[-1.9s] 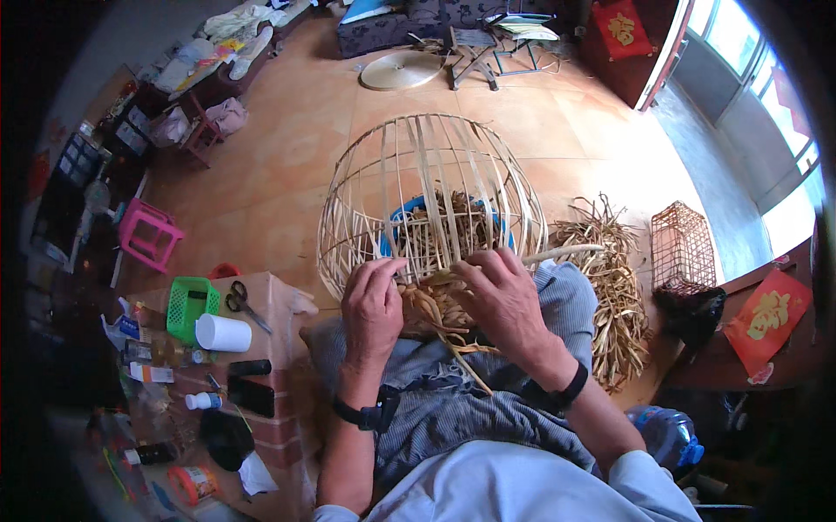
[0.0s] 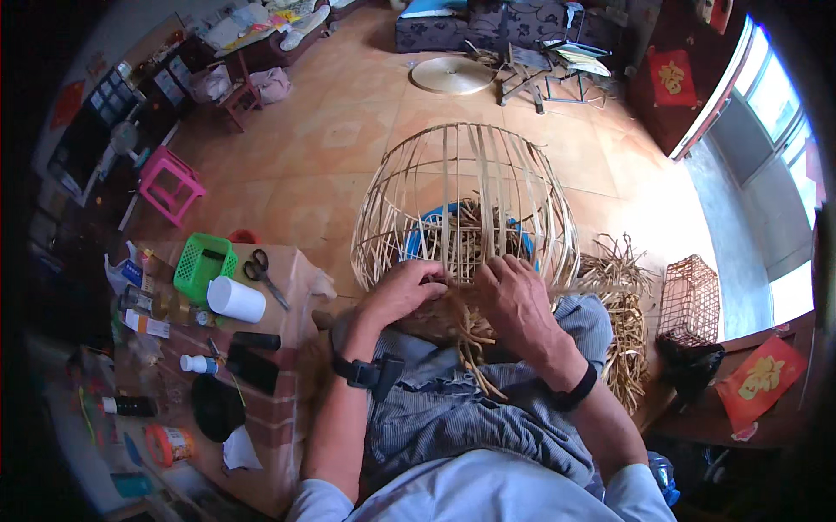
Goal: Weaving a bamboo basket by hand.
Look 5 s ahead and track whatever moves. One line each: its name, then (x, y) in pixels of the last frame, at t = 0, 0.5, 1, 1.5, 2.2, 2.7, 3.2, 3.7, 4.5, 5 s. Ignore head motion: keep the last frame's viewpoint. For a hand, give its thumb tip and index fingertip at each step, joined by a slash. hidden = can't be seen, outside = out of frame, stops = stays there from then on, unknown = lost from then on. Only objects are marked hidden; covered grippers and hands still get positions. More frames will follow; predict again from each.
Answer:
partly woven bamboo basket: (465, 224) (477, 230) (474, 230) (483, 230) (471, 225) (461, 225) (463, 225) (461, 226) (459, 227) (466, 229)
long dried straw strand: hidden (557, 330) (551, 323) (553, 304) (583, 324) (497, 326) stops
left hand: (445, 292)/(447, 284) (438, 288)/(443, 284) (433, 300)/(436, 270) (462, 297)/(457, 278) (458, 294)/(460, 281) (478, 299)/(470, 267) (490, 274)/(475, 274) (478, 283)/(471, 283) (458, 296)/(460, 288) (467, 292)/(473, 277)
right hand: (477, 297)/(485, 285) (455, 329)/(476, 318) (476, 332)/(470, 337) (550, 250)/(533, 261) (492, 256)/(488, 273) (482, 230)/(481, 239) (484, 257)/(491, 256) (474, 271)/(469, 240) (472, 285)/(476, 266) (480, 282)/(480, 276)

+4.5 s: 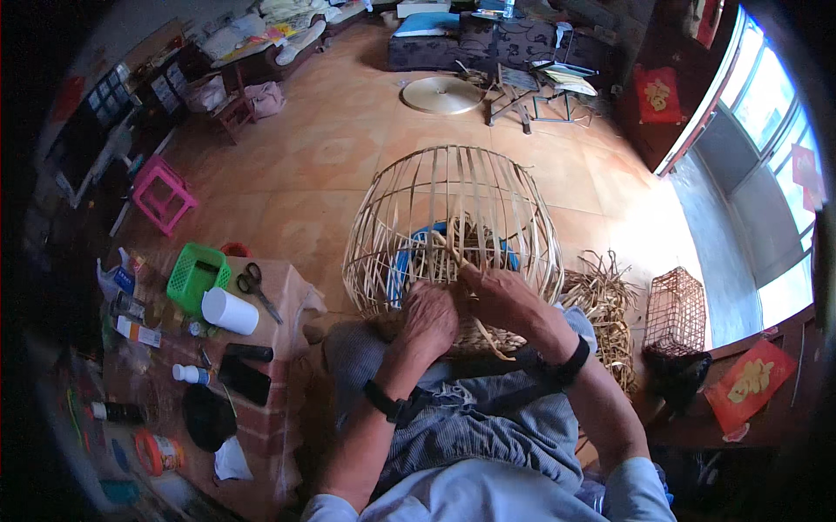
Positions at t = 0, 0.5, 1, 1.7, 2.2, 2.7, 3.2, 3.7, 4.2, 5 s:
partly woven bamboo basket: (452, 245) (459, 247) (464, 248) (467, 248) (468, 249) (482, 254) stops
long dried straw strand: (486, 337) (486, 337) (478, 274) (485, 296) (507, 359) stops
left hand: (450, 311)/(453, 303) (459, 307)/(465, 293) (453, 294)/(459, 287) (445, 300)/(463, 288) (435, 308)/(459, 295) (429, 309)/(433, 295) (421, 305)/(422, 294) (434, 290)/(435, 294) (438, 302)/(438, 294) (419, 299)/(421, 294)
right hand: (464, 301)/(468, 282) (471, 297)/(472, 292) (476, 324)/(473, 309) (489, 350)/(485, 341) (512, 319)/(517, 313) (624, 321)/(626, 325) (584, 394)/(587, 389) (582, 392)/(584, 392) (589, 341)/(589, 336) (557, 401)/(570, 402)

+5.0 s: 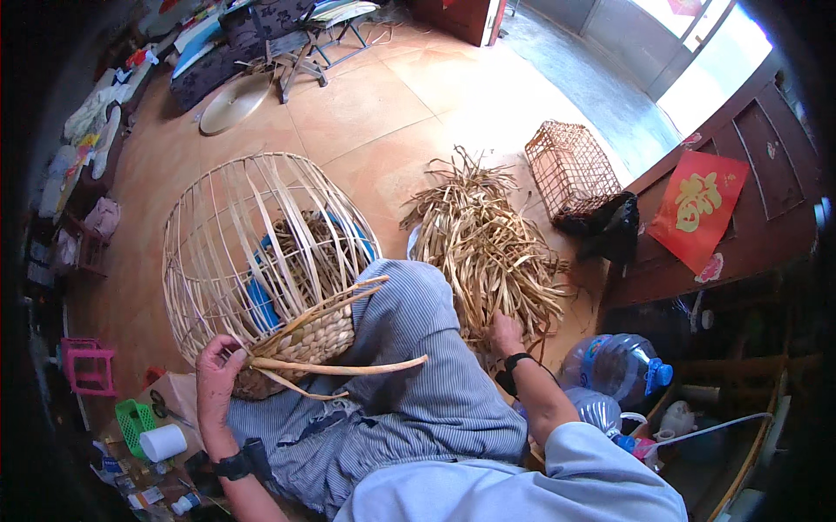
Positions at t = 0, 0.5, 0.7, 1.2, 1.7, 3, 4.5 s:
partly woven bamboo basket: (269, 271) (273, 270) (273, 269) (239, 282) (223, 292) (222, 299) (217, 302)
long dried straw strand: (340, 369) (340, 369) (340, 369) (340, 369) (310, 352) (286, 338) (334, 343)
short dried straw strand: hidden (500, 323) (501, 325) (404, 319) (281, 334) (269, 344) (269, 349)
left hand: (242, 353)/(240, 348) (245, 349)/(244, 342) (253, 347)/(252, 340) (235, 352)/(237, 338) (263, 348)/(254, 332) (263, 351)/(253, 351) (277, 359)/(266, 345)
right hand: (481, 328)/(496, 320) (490, 340)/(494, 334) (494, 331)/(497, 324) (411, 324)/(398, 303) (307, 343)/(302, 333) (297, 345)/(285, 336) (283, 341)/(292, 359)

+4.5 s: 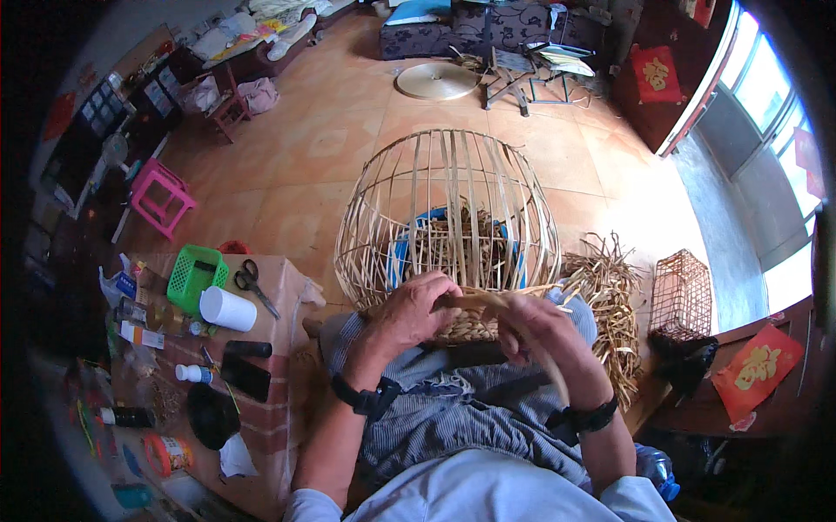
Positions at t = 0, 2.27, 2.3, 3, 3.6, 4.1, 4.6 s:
long dried straw strand: (520, 326) (464, 270) (464, 270) (467, 280) (475, 280) (479, 284) (490, 316)
left hand: (458, 313)/(454, 296) (442, 308)/(454, 283) (441, 309)/(454, 283) (453, 305)/(453, 292) (440, 307)/(441, 294) (452, 302)/(470, 279) (451, 300)/(463, 283)
right hand: (512, 301)/(498, 319) (491, 305)/(503, 300) (493, 310)/(505, 304) (497, 312)/(501, 298) (502, 286)/(501, 295) (502, 290)/(498, 308) (525, 292)/(516, 316)

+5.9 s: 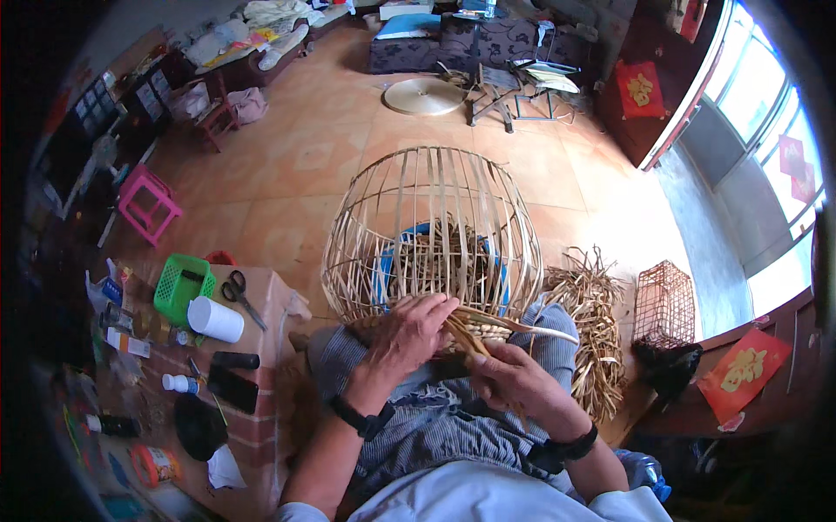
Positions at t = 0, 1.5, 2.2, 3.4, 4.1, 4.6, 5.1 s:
long dried straw strand: (516, 326) hidden hidden (543, 332) (506, 326) (479, 321) (513, 320)
left hand: (448, 329)/(455, 301) (472, 323)/(453, 288) (474, 319)/(463, 290) (466, 326)/(455, 297) (415, 316)/(425, 296) (306, 310)/(304, 301) (419, 314)/(434, 299)
right hand: (476, 352)/(467, 366) (463, 287)/(464, 284) (462, 285)/(461, 271) (464, 294)/(471, 288) (471, 318)/(486, 302) (486, 327)/(478, 337) (609, 309)/(588, 320)

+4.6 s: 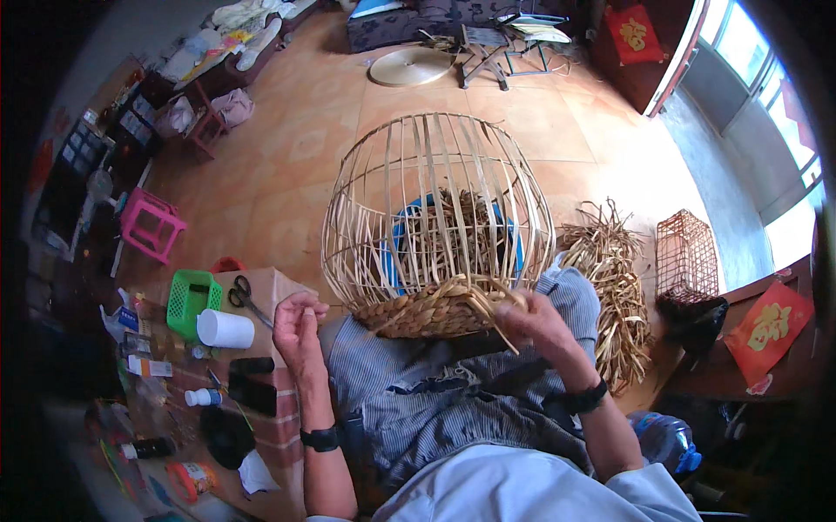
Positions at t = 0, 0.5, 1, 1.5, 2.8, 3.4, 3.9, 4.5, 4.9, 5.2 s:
long dried straw strand: (490, 298) (526, 294) (580, 306) (572, 320) stops
left hand: (310, 306)/(307, 296) (425, 297)/(438, 279) (436, 283)/(467, 249) (429, 285)/(458, 273) (449, 286)/(462, 273) (464, 280)/(466, 267) (461, 281)/(468, 268) (464, 289)/(460, 277) (456, 285)/(459, 278) (455, 283)/(461, 281)
right hand: (500, 302)/(493, 312) (630, 269)/(609, 283) (485, 302)/(496, 281) (477, 320)/(488, 306) (486, 325)/(485, 307) (489, 316)/(478, 298) (479, 285)/(474, 274) (472, 293)/(480, 293) (474, 299)/(491, 302) (478, 302)/(486, 300)

